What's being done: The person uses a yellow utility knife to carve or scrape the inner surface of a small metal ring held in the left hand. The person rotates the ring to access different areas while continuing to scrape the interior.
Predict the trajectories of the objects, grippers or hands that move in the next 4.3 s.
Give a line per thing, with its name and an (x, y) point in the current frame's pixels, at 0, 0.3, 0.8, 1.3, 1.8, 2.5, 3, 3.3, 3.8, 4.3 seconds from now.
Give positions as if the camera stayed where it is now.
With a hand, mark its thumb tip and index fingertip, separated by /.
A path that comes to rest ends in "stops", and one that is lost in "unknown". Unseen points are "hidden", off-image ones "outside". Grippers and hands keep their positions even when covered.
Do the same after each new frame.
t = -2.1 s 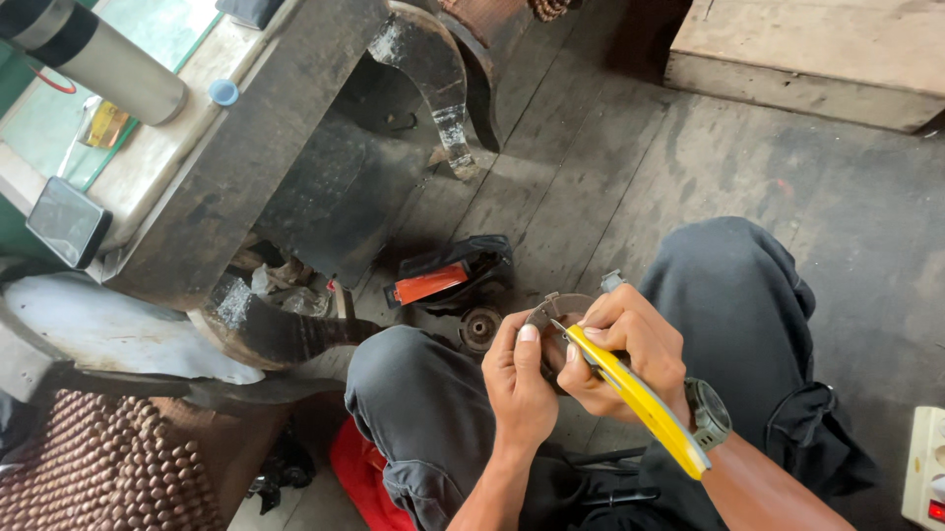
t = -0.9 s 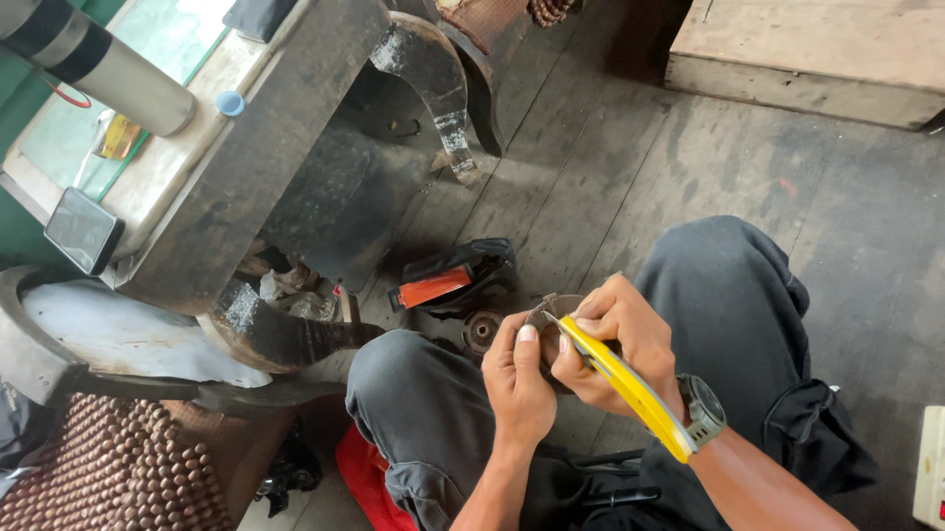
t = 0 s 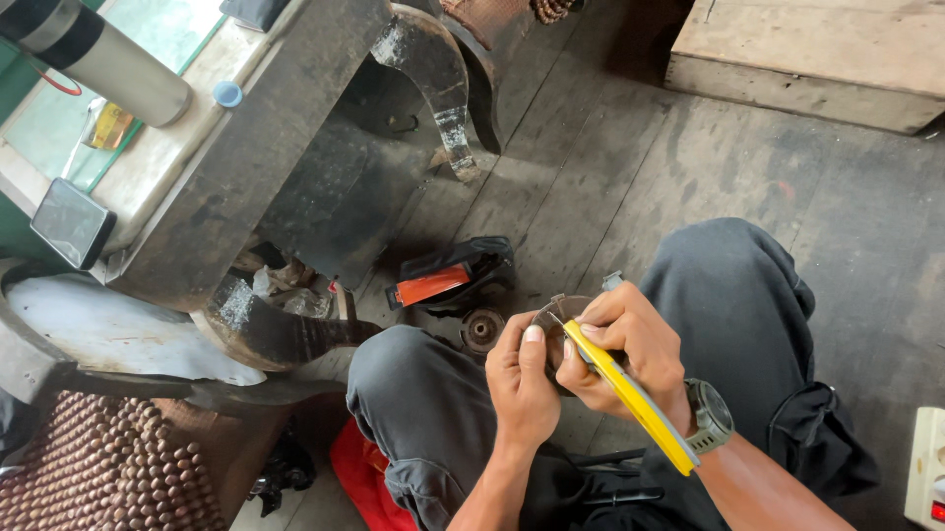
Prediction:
yellow utility knife: (628, 391) (630, 389) (634, 393) (664, 429) (642, 434) (647, 415) (654, 384) (647, 294) (593, 261) (590, 268)
grooved metal ring: (565, 335) (567, 334) (571, 336) (587, 353) (563, 363) (582, 365) (574, 334) (555, 267) (534, 260) (526, 255)
left hand: (532, 331)/(556, 325) (534, 330)/(558, 325) (532, 327)/(556, 323) (545, 346)/(573, 338) (520, 355)/(548, 344) (563, 358)/(578, 346) (554, 322)/(576, 307) (530, 259)/(553, 248) (512, 255)/(530, 247) (507, 246)/(527, 240)
right hand: (569, 333)/(593, 343) (571, 329)/(595, 342) (572, 333)/(599, 345) (592, 360)/(620, 375) (564, 371)/(596, 387) (580, 361)/(605, 374) (580, 327)/(600, 332) (564, 244)/(590, 254) (530, 236)/(547, 229) (536, 234)/(543, 228)

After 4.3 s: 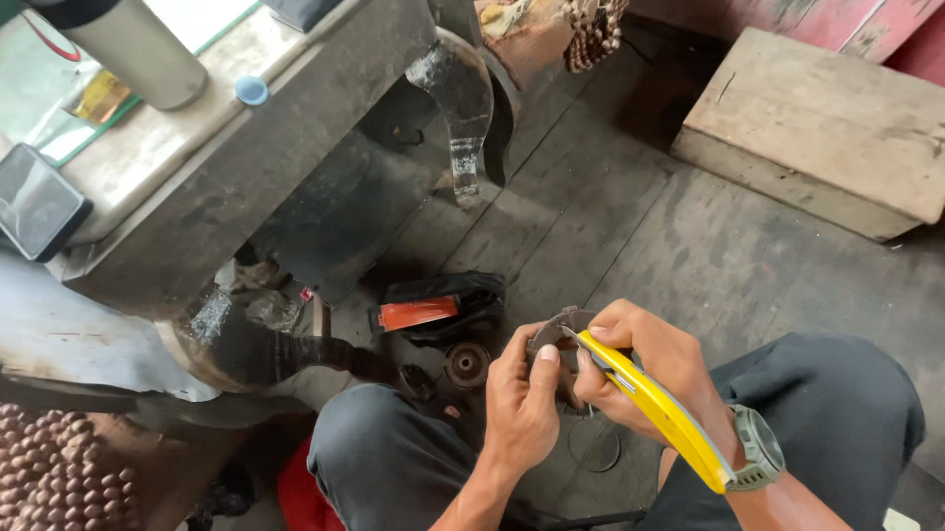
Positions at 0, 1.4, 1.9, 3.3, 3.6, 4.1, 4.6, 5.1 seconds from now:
yellow utility knife: (656, 404) (656, 419) (660, 432) (660, 436) (666, 448) (665, 451) (667, 449) (694, 441)
grooved metal ring: (570, 358) (576, 371) (577, 375) (576, 385) (576, 382) (576, 385) (579, 388) (583, 394)
left hand: (551, 347)/(570, 338) (557, 358)/(578, 353) (554, 361)/(573, 354) (557, 369)/(576, 361) (552, 371)/(567, 359) (552, 374)/(569, 361) (558, 376)/(574, 365) (558, 378)/(578, 367)
right hand: (591, 346)/(603, 344) (594, 349)/(612, 364) (593, 364)/(613, 371) (602, 361)/(615, 374) (602, 374)/(622, 388) (602, 376)/(623, 387) (604, 372)/(624, 387) (602, 372)/(627, 368)

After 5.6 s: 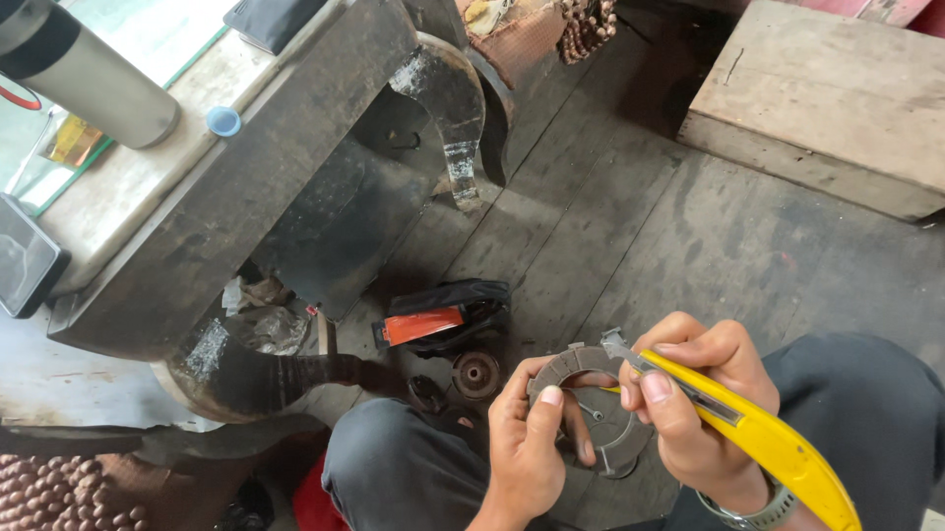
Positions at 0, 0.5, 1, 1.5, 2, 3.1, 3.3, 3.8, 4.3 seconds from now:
yellow utility knife: (747, 431) (720, 438) (670, 454) (667, 442) (665, 445) (671, 459) (673, 462) (730, 438) (764, 448)
left hand: (552, 386)/(578, 373) (517, 352)/(570, 389) (525, 360)/(566, 395) (528, 363)/(563, 398) (530, 368)/(567, 401) (529, 371)/(569, 400) (531, 372)/(568, 404) (526, 372)/(585, 393) (550, 374)/(591, 383)
right hand: (651, 371)/(672, 364) (620, 384)/(642, 377) (591, 386)/(615, 397) (591, 375)/(611, 383) (591, 378)/(608, 386) (600, 384)/(620, 402) (602, 386)/(623, 407) (626, 378)/(652, 375) (663, 389)/(682, 378)

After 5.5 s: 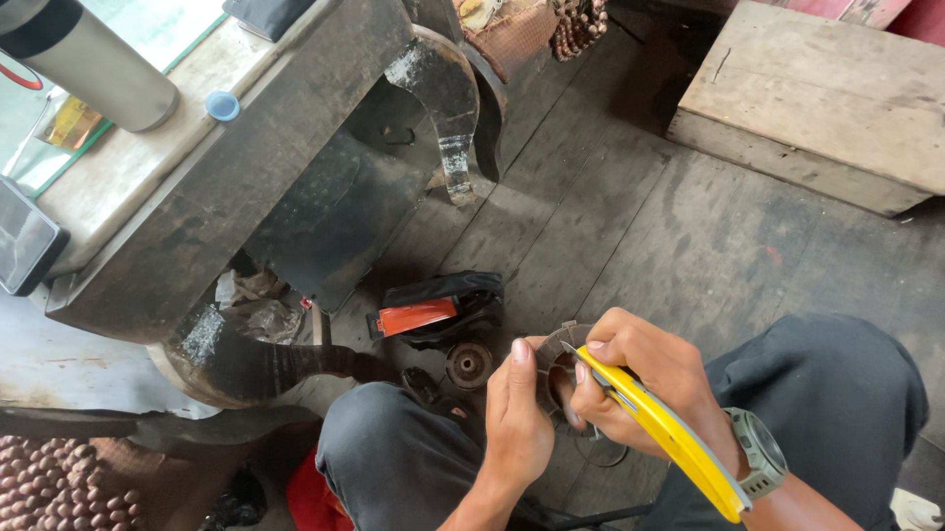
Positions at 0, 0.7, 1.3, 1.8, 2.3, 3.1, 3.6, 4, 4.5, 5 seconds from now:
yellow utility knife: (661, 428) (663, 421) (648, 429) (711, 409) (718, 404) (673, 431) (655, 428) (656, 428) (658, 433) (668, 434)
left hand: (517, 344)/(579, 362) (522, 347)/(577, 364) (518, 347)/(574, 368) (516, 344)/(576, 355) (530, 345)/(585, 358) (552, 366)/(580, 350) stops
right hand: (585, 358)/(606, 370) (590, 355)/(608, 365) (579, 360)/(590, 364) (616, 352)/(641, 345) (638, 359)/(660, 345) (584, 373)/(595, 365) (570, 375)/(583, 361) (574, 370)/(591, 365) (576, 375)/(592, 367) (581, 376)/(604, 375)

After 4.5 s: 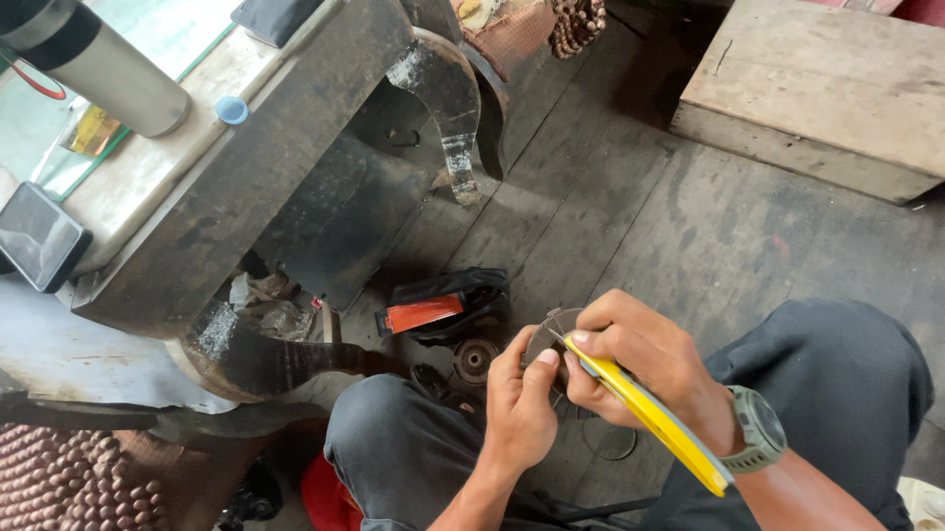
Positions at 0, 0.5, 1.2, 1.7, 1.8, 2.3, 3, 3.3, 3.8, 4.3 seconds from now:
yellow utility knife: (647, 409) (657, 409) (664, 387) (728, 351) (720, 344) (655, 331) (694, 323) (682, 326) (674, 339) (664, 367)
grooved metal ring: (569, 357) (571, 361) (574, 373) (580, 374) (572, 365) (555, 337) (581, 330) (580, 347) (582, 345) (570, 340)
left hand: (550, 353)/(567, 351) (550, 353)/(564, 361) (562, 358)/(573, 372) (559, 353)/(580, 350) (550, 330)/(558, 367) (475, 307)/(545, 314) (540, 319)/(571, 297) (505, 311)/(598, 308) (526, 321)/(603, 308) (504, 322)/(567, 298)
right hand: (568, 356)/(583, 347) (572, 357)/(594, 354) (576, 343)/(585, 334) (632, 305)/(649, 296) (635, 293)/(656, 278) (587, 299)/(580, 281) (616, 290)/(618, 270) (598, 301)/(599, 277) (621, 285)/(618, 264) (602, 333)/(617, 285)

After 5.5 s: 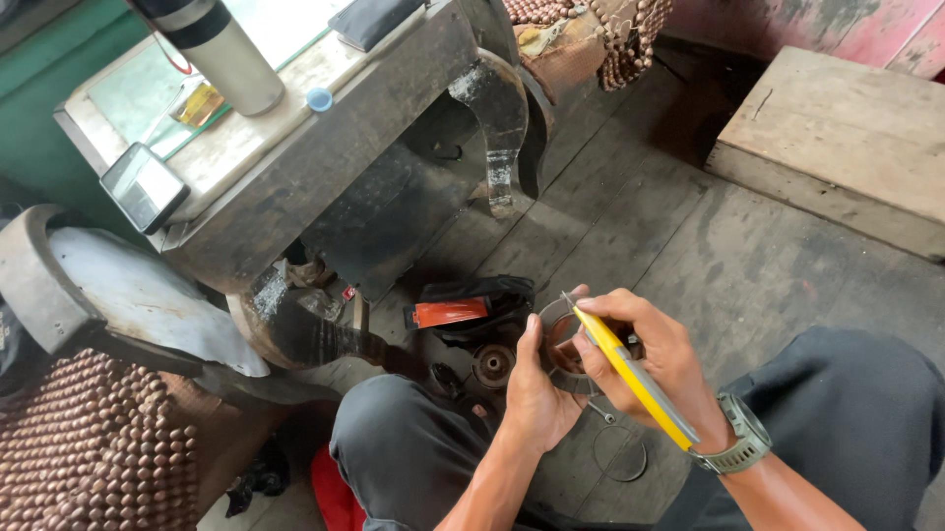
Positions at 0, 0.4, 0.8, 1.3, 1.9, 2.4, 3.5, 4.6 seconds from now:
yellow utility knife: (632, 373) (620, 391) (637, 431) (659, 450) (678, 394) (666, 376) (687, 346) (634, 381)
grooved metal ring: (577, 344) (566, 361) (574, 382) (586, 389) (583, 358) (579, 346) (586, 336) (579, 341)
left hand: (536, 317)/(584, 292) (519, 331)/(573, 308) (523, 345)/(591, 329) (533, 346)/(611, 338) (535, 334)/(587, 304) (532, 311)/(606, 300) (535, 303)/(617, 290) (532, 305)/(611, 288)
right hand: (582, 338)/(583, 308) (569, 357)/(565, 327) (579, 391)/(577, 360) (594, 410)/(594, 372) (617, 366)/(602, 337) (607, 339)/(606, 318) (612, 315)/(626, 295) (581, 343)/(584, 323)

